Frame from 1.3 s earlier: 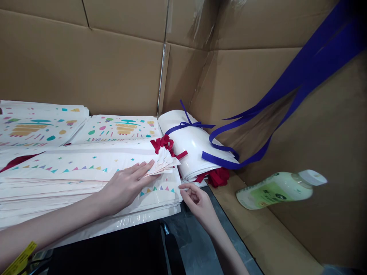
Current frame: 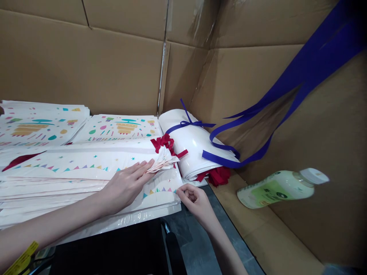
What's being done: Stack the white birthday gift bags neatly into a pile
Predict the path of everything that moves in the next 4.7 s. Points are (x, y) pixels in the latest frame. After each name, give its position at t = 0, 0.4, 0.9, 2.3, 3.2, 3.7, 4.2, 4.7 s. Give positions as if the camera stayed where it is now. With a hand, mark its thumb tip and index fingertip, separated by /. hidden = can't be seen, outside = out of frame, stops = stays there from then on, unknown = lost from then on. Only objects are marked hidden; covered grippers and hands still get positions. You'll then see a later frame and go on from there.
stack of white birthday gift bags: (97, 174) (99, 174) (99, 173) (97, 173) (98, 180) (96, 187) stops
left hand: (136, 178)/(156, 170) (136, 178)/(156, 171) (137, 179)/(156, 173) (142, 180)/(156, 172) (145, 182)/(159, 170) (146, 185)/(163, 171) (145, 185)/(158, 172) (150, 190)/(164, 174)
right hand: (177, 190)/(179, 195) (179, 188)/(182, 189) (180, 186)/(189, 198) (179, 180)/(182, 184) (183, 185)/(180, 181) (183, 177)/(185, 171) (180, 183)/(183, 187) (180, 172)/(179, 179)

